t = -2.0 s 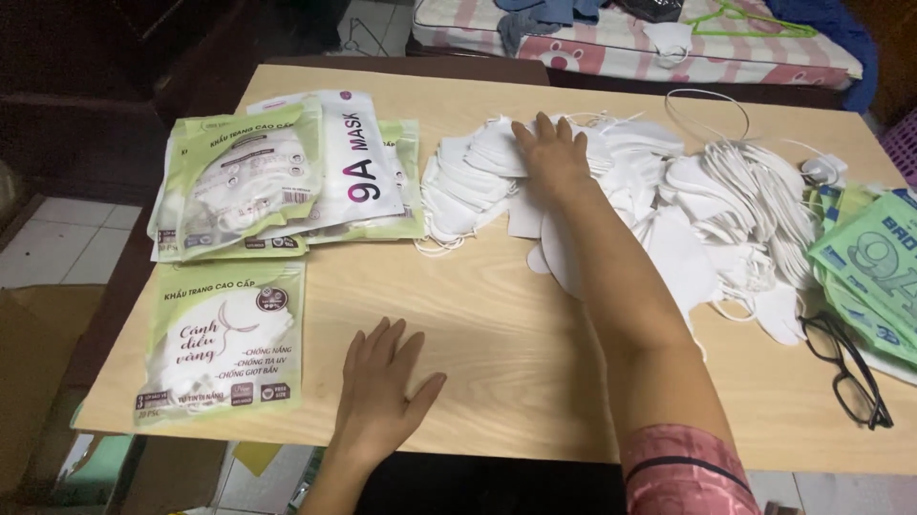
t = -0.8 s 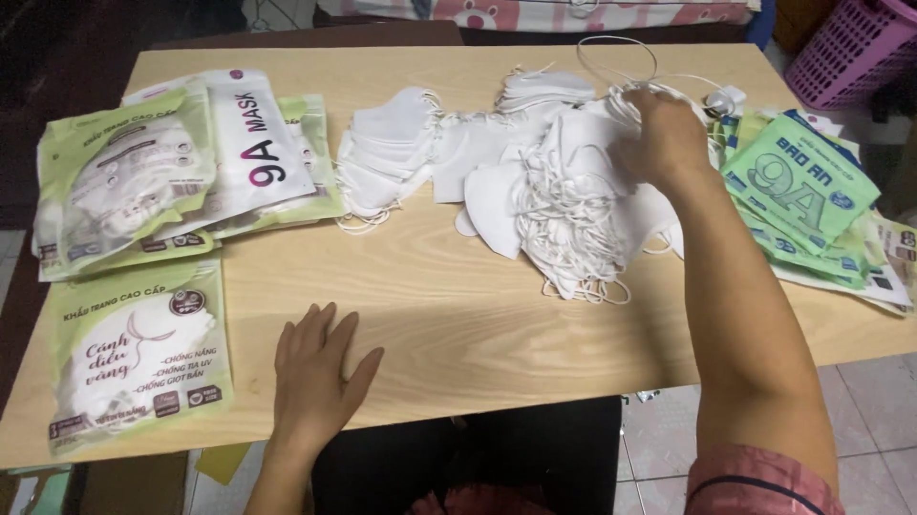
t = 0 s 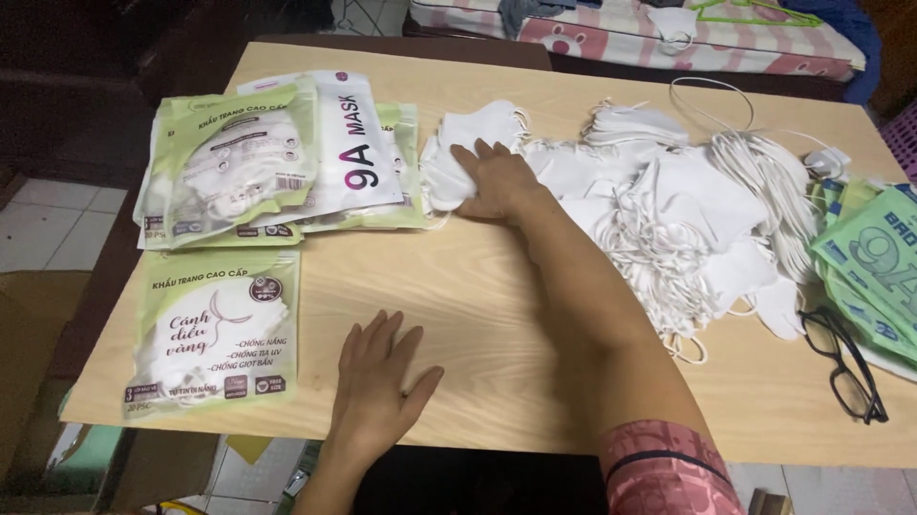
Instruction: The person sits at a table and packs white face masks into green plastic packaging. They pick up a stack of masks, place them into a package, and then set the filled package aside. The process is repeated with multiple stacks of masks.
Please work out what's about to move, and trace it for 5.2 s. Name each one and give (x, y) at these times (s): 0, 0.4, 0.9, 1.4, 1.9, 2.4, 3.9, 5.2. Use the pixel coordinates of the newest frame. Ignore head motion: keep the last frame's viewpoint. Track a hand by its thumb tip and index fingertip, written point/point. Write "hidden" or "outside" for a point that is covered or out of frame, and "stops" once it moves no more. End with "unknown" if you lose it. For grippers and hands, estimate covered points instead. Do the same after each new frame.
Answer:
loose pile of white face masks: (470, 154) (469, 132) (637, 232) (708, 316) (790, 399) stops
neat stack of white face masks: hidden hidden hidden hidden hidden (675, 242) (550, 267) (516, 261)
left hand: (439, 374)/(416, 334) (440, 372)/(417, 331) (438, 371)/(415, 331) (439, 363)/(413, 328) (496, 385)/(474, 351) (515, 339)/(503, 298) (495, 221)/(499, 216) (488, 227)/(492, 210)
right hand: (466, 211)/(456, 148) (495, 155)/(482, 103) (646, 217)/(628, 182) (672, 360)/(635, 292) (646, 307)/(648, 264) (668, 291)/(664, 276) (620, 232)/(609, 213) (630, 280)/(624, 266)

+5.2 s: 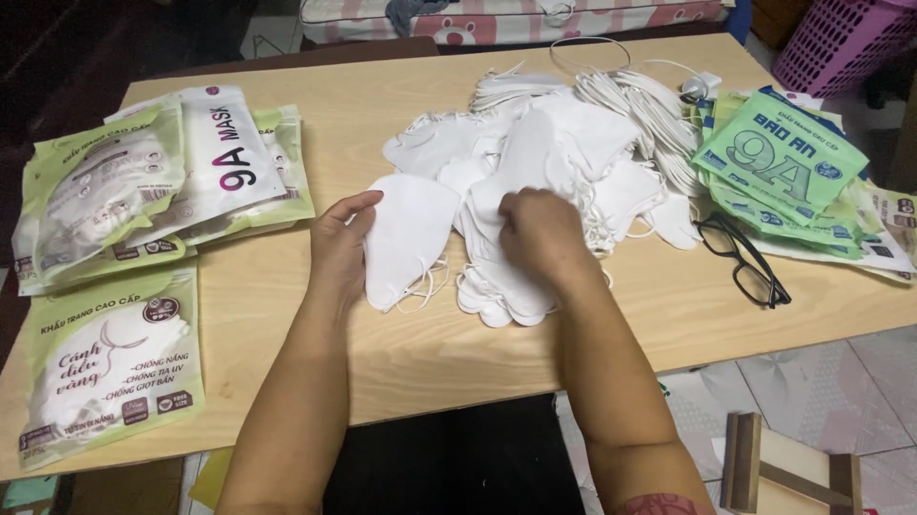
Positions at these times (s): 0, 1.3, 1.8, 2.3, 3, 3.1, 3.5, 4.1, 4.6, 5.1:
neat stack of white face masks: (408, 236) (403, 257) (412, 274) (398, 265) (402, 257) (402, 257) (416, 276) (409, 245) stops
left hand: (370, 210)/(372, 193) (375, 226)/(368, 211) (396, 240)/(388, 226) (371, 228)/(365, 219) (368, 228)/(370, 219) (367, 226)/(371, 218) (388, 227)/(408, 231) (374, 223)/(375, 206) stops
right hand: (513, 227)/(507, 217) (482, 230)/(490, 230) unknown

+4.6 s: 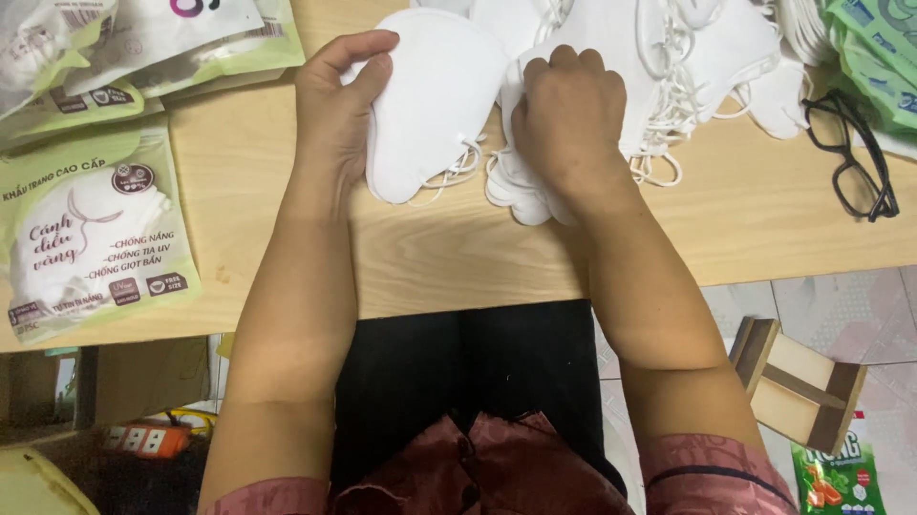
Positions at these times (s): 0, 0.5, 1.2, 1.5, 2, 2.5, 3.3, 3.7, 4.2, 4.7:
neat stack of white face masks: (430, 100) (425, 101) (453, 146) (449, 125) (440, 114) (434, 110) (436, 102) (441, 101) (384, 74) (388, 78)
left hand: (385, 65)/(391, 43) (379, 64)/(389, 44) (435, 87)/(442, 87) (396, 54)/(413, 57) (374, 46)/(397, 54) (363, 43)/(385, 48) (352, 39)/(378, 49) (361, 34)/(393, 66) (321, 42)/(302, 6) (323, 48)/(330, 26)
right hand: (536, 97)/(541, 95) (620, 4)/outside (490, 81)/(491, 60) (502, 79)/(511, 58) (500, 71)/(516, 53) (499, 82)/(501, 55) (502, 87)/(514, 47) (522, 54)/(526, 49) (525, 88)/(558, 43) (501, 162)/(486, 121)

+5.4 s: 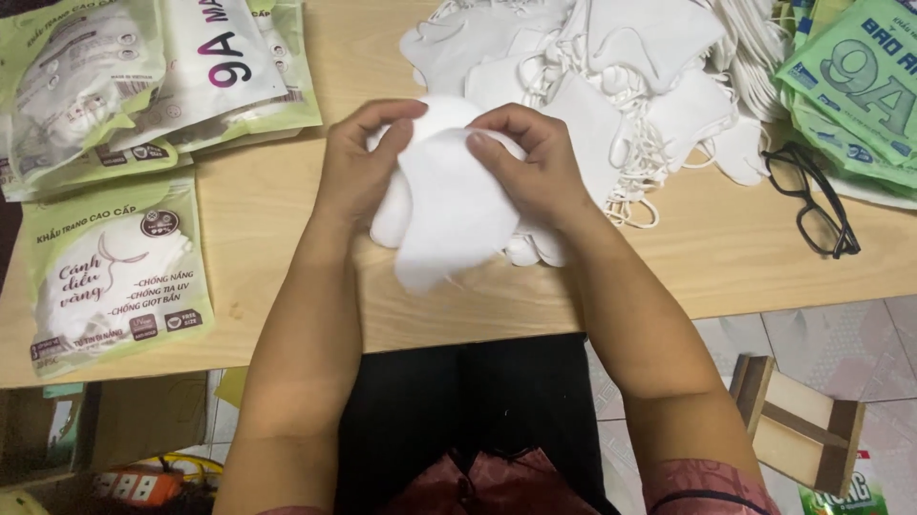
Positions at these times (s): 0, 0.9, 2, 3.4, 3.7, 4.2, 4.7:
neat stack of white face masks: (430, 172) (434, 152) (402, 136) (401, 120) (409, 121) (399, 141) (400, 129)
left hand: (407, 128)/(422, 117) (391, 115)/(390, 94) (354, 102)/(339, 83) (384, 121)/(381, 95) (432, 170)/(413, 95) (405, 123)/(370, 82) (367, 100)/(379, 98)
right hand: (475, 144)/(470, 136) (559, 190)/(554, 170) (447, 111)/(449, 80) (432, 164)/(443, 110) (431, 172)/(446, 110) (444, 171)/(450, 127) (466, 143)/(459, 143)

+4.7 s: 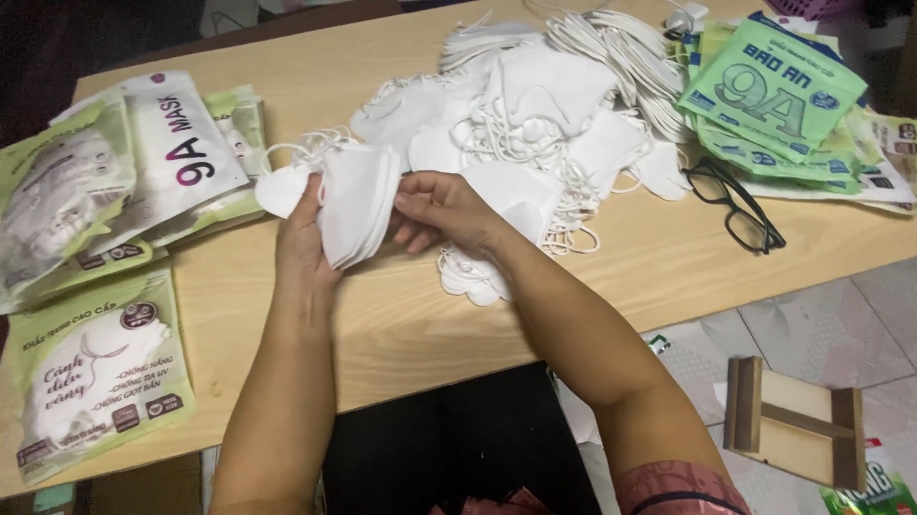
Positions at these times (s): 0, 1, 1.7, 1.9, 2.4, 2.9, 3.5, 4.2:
right hand: (399, 199)/(396, 200) (396, 197)/(402, 169) (401, 186)/(395, 170) (401, 190)/(393, 171) (407, 181)/(395, 164) (411, 171)/(394, 182) (405, 180)/(396, 163) (408, 175)/(397, 175)

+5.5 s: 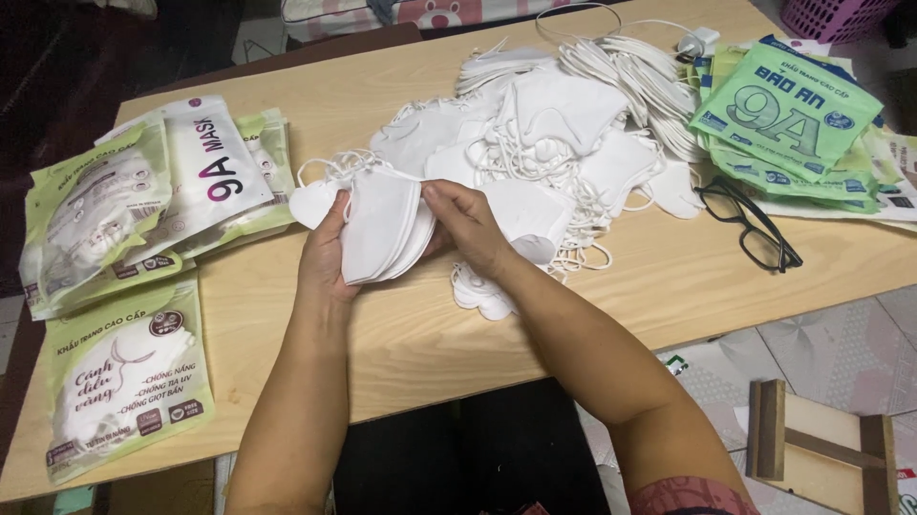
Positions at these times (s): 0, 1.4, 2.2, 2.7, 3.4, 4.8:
neat stack of white face masks: (377, 220) (376, 214) (369, 204) (365, 205) (363, 210) (456, 246)
green Bao An 9A plastic package: (787, 109) (787, 109) (787, 109) (787, 109) (780, 100) (293, 313)
left hand: (339, 200)/(353, 194) (365, 194)/(341, 186) (398, 239)/(376, 211) (384, 233)/(369, 220) (381, 233)/(365, 226) (380, 368)/(337, 333)
right hand: (424, 192)/(407, 190) (416, 227)/(417, 188) (421, 223)/(419, 182) (597, 120)/(595, 89) (794, 141)/(788, 141) (468, 270)/(491, 252)

